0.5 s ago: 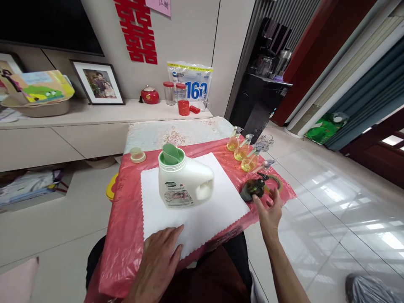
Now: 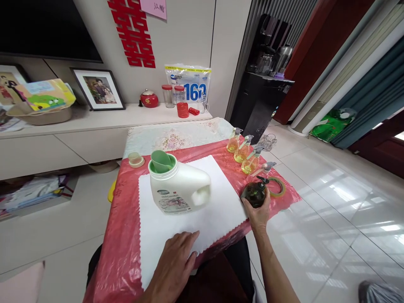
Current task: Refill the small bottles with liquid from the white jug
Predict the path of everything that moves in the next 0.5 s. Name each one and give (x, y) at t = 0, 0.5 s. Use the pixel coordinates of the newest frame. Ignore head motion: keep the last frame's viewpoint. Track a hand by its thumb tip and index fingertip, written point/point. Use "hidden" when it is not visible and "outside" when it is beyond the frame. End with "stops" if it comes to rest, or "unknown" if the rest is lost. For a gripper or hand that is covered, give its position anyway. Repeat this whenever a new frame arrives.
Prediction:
left hand: (189, 249)/(200, 233) (197, 239)/(206, 221)

